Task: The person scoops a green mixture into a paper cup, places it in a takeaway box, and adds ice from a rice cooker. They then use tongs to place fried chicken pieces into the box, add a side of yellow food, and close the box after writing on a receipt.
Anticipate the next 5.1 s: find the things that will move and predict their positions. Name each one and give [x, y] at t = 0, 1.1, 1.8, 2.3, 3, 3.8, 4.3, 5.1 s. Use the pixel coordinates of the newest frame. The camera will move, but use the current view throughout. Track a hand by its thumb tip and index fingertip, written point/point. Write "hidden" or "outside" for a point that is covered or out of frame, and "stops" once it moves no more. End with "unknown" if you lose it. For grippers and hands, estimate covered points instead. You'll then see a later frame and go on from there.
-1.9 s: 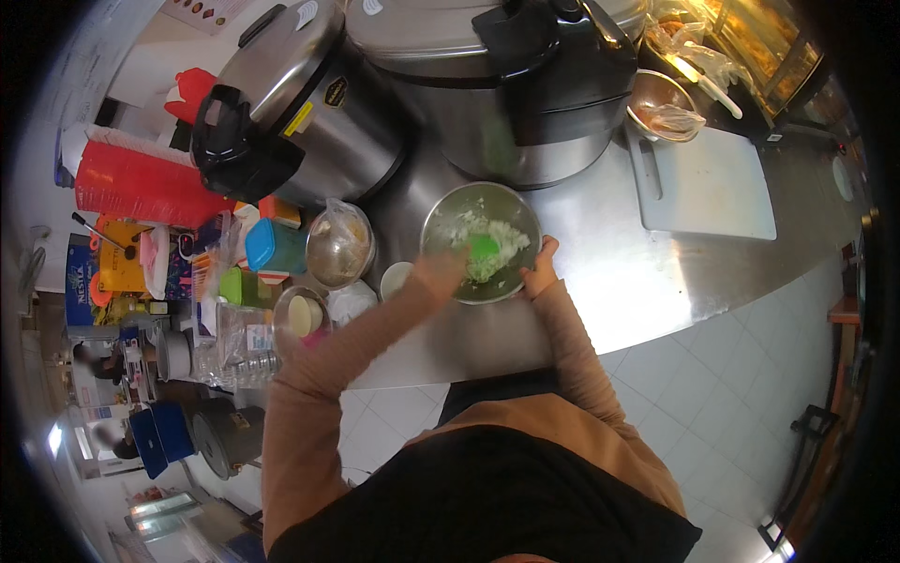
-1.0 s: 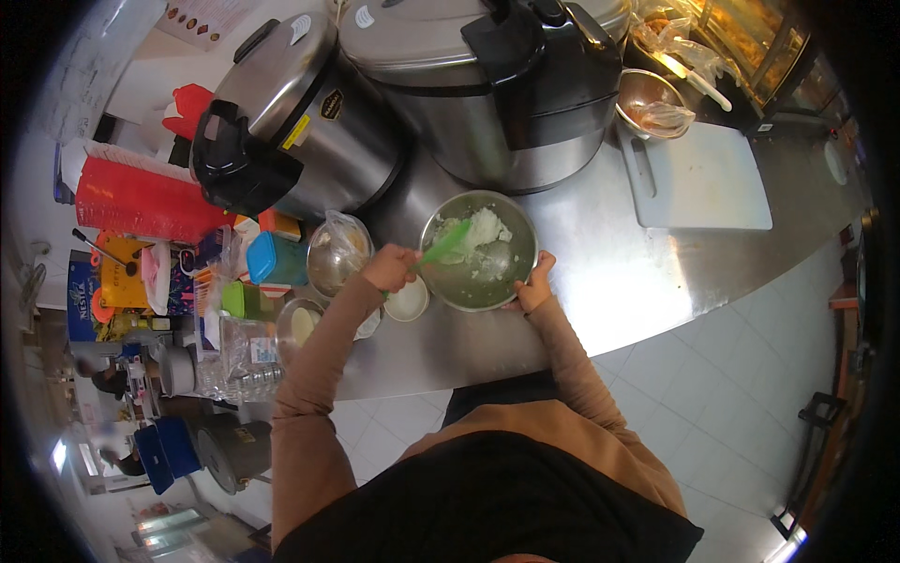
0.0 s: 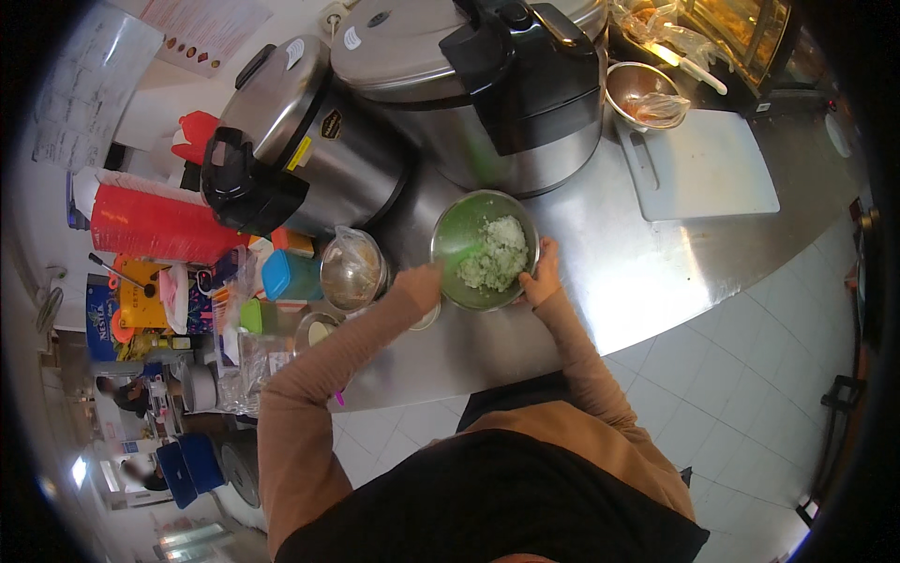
large steel mixing bowl: [485, 251] [492, 256] [491, 267] [492, 267] [491, 263] [505, 268] stops
green plastic rice paddle: [458, 251] [504, 272] [484, 296] [462, 259] [463, 253] [493, 293] [483, 239] [501, 261]
green-flecked rice portion: [494, 255] [508, 255] [507, 281] [499, 274] [493, 249] [510, 287] [511, 274] [518, 258]
left hand: [434, 286]/[440, 260] [483, 293]/[481, 294] [438, 314]/[466, 292] [435, 273]/[437, 262] [450, 277]/[452, 275] [454, 300]/[482, 284] [451, 246]/[468, 230] [477, 284]/[474, 284]
right hand: [525, 277]/[538, 240] [528, 287]/[544, 253] [543, 265]/[545, 231] [543, 270]/[547, 233] [537, 278]/[549, 242] [556, 259]/[553, 229] [549, 253]/[548, 223] [560, 264]/[566, 237]

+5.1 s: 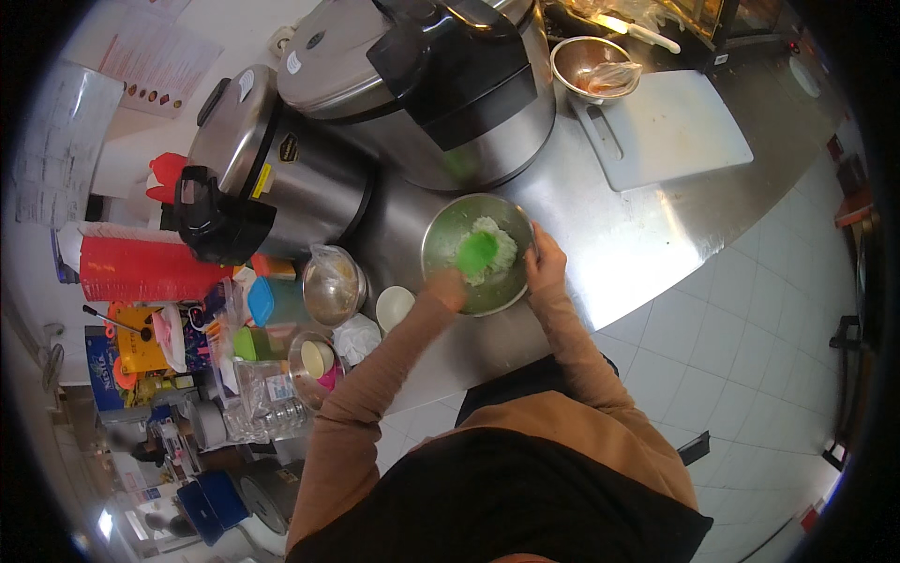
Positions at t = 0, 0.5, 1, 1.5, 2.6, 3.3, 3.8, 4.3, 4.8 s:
green plastic rice paddle: [474, 255] [502, 250] [481, 286] [474, 303] [468, 243] [436, 249] [468, 225] [478, 256] [483, 286]
green-flecked rice portion: [491, 249] [498, 274] [497, 275] [494, 273] [479, 268] [463, 235] [477, 263] [483, 245] [485, 248]
left hand: [454, 280]/[451, 281] [474, 268]/[470, 268] [442, 310]/[462, 284] [460, 307]/[458, 305] [437, 261]/[452, 238] [416, 270]/[425, 275] [441, 252]/[450, 229] [458, 284]/[466, 284] [451, 295]/[454, 294]
right hand: [532, 248]/[534, 221] [528, 241]/[529, 218] [531, 243]/[530, 225] [527, 243]/[525, 224] [522, 233]/[518, 216] [528, 234]/[526, 215] [505, 233]/[498, 214] [515, 235]/[511, 215] [528, 232]/[527, 212]

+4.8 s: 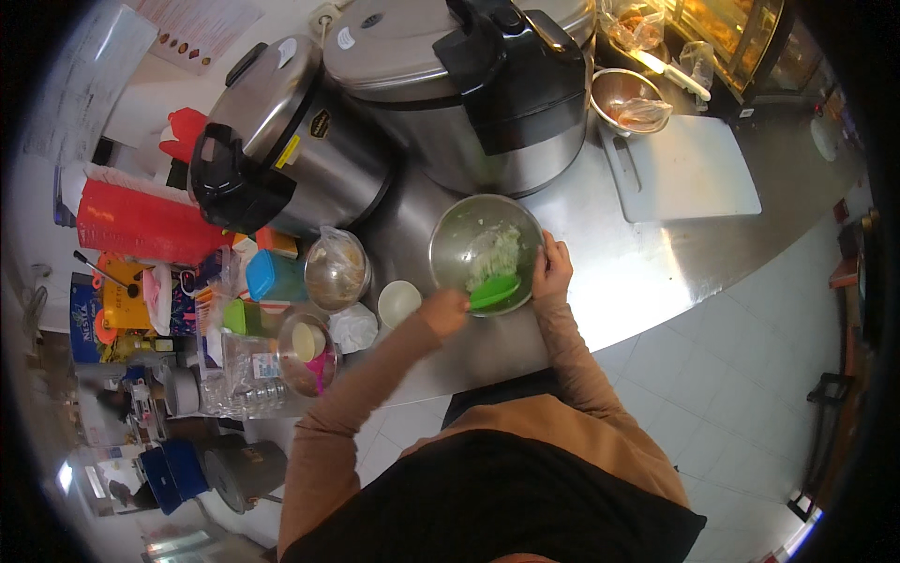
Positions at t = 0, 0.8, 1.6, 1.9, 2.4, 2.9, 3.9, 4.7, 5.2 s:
large steel mixing bowl: [487, 255] [483, 259] [487, 263] [479, 254] [463, 255] stops
green plastic rice paddle: [487, 294] [453, 276] [491, 271] [462, 254] [468, 264] stops
white wrapping paper sheet: hidden hidden hidden hidden [215, 385] [215, 385] [215, 386] [204, 388] [187, 422]
green-flecked rice portion: [494, 258] [493, 271] [494, 269] [485, 262] [469, 260] stops
left hand: [455, 299]/[457, 298] [432, 288]/[444, 269] [468, 288]/[467, 291] [458, 281]/[458, 286] [223, 530]/[193, 514] outside [155, 520]/[137, 511] [238, 400]/[232, 393] [198, 406]/[205, 398]
right hand: [540, 248]/[542, 228] [531, 241]/[530, 222] [541, 260]/[544, 243] [525, 271]/[536, 251] [464, 338]/[479, 313] [294, 445]/[284, 432] [242, 403]/[239, 400] [218, 395]/[217, 393] [217, 443]/[210, 446]

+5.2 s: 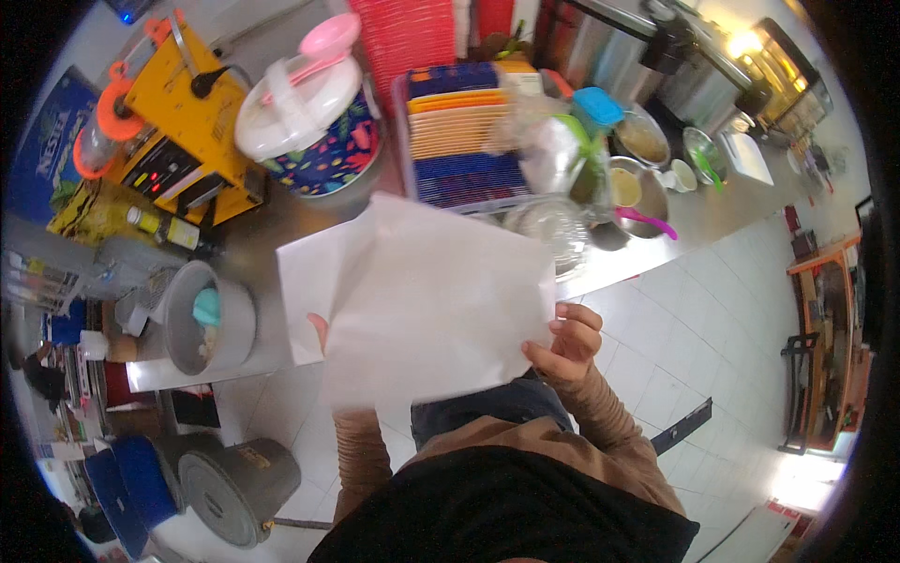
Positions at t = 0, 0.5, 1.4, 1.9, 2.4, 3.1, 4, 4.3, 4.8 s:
large steel mixing bowl: [705, 155] [705, 155] [705, 155] [705, 155] [705, 155] [699, 157] [673, 166] stops
green plastic rice paddle: [706, 165] [706, 165] [706, 165] [706, 165] [706, 165] [699, 155] [679, 172] [669, 168] [674, 153]
small white cup: [682, 176] [682, 176] [682, 176] [682, 176] [682, 176] [723, 169] [681, 171] [696, 157] [676, 161]
white wrapping paper sheet: [436, 303] [718, 277] [730, 197] [723, 173] [742, 164] stops
green-flecked rice portion: [692, 162] [692, 162] [692, 162] [692, 162] [692, 162] [697, 165] [674, 169] [672, 167] [675, 148]
left hand: [328, 317]/[361, 295] [678, 240]/[658, 205] [706, 184]/[702, 164] [718, 191]/[711, 172] [712, 176]/[711, 161] [707, 171]/[693, 156] [679, 174]/[675, 177] [671, 171]/[666, 168] [677, 156]/[671, 157]
right hand: [527, 340]/[523, 349] [723, 344]/[725, 335] [742, 228]/[741, 209] [731, 205]/[728, 180] [747, 193]/[746, 172] [732, 171]/[746, 151] [699, 170]/[712, 153] [715, 158]/[717, 139] [705, 166]/[700, 131]

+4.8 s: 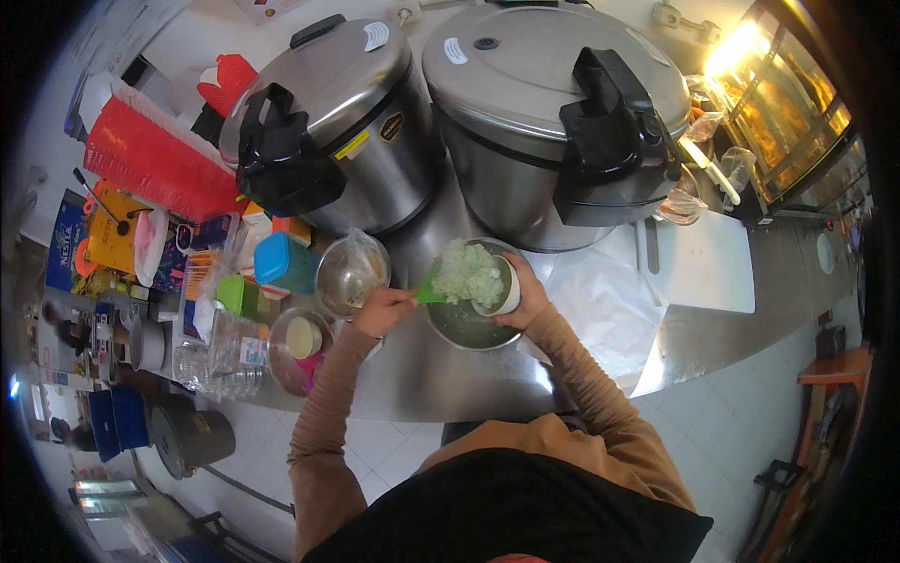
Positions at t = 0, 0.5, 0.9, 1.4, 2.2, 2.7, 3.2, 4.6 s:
green plastic rice paddle: [435, 291] [465, 272] [476, 292] [499, 296] [488, 325] [491, 322] [469, 283] [452, 324]
small white cup: [496, 286] [489, 281] [493, 291] [507, 284] [513, 285] [507, 290] [519, 281] [583, 312]
green-flecked rice portion: [467, 274] [490, 283] [498, 293] [503, 290] [512, 284] [505, 290] [518, 281] hidden
left hand: [411, 305]/[414, 302] [432, 313]/[438, 282] [460, 335]/[461, 317] [474, 336]/[477, 324] [457, 349]/[463, 321] [483, 344]/[488, 335] [465, 327]/[457, 306] [562, 375]/[570, 345]
right hand: [493, 315]/[502, 254] [478, 314]/[496, 256] [479, 314]/[494, 261] [499, 303]/[513, 254] [499, 291]/[525, 259] [492, 300]/[520, 264] [497, 304]/[533, 254] [582, 339]/[581, 296]

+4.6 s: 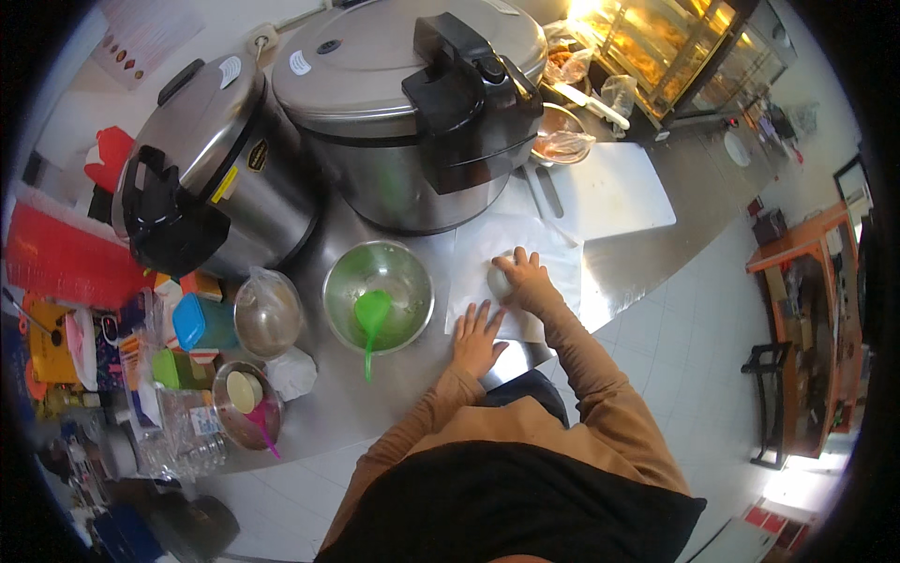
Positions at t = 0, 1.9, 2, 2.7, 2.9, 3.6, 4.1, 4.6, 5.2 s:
small white cup: [503, 279] [382, 299] stops
white wrapping paper sheet: [513, 274] [524, 277] [525, 279] [527, 294] [521, 295] [510, 295] [503, 289] [495, 279] [469, 293]
left hand: [502, 344]/[499, 313] [468, 275]/[467, 266] [473, 269]/[472, 258] [502, 314]/[509, 302] [497, 322]/[498, 308] [481, 306]/[479, 293] [473, 292]/[493, 276] [496, 281]/[469, 278] [481, 378]/[474, 343]
right hand: [510, 303]/[495, 263] [574, 253]/[572, 242] [563, 266]/[561, 254] [521, 334]/[517, 305] [529, 324]/[530, 296] [534, 286]/[529, 279] [519, 287]/[510, 272] [514, 273]/[483, 271] [486, 300]/[478, 264]

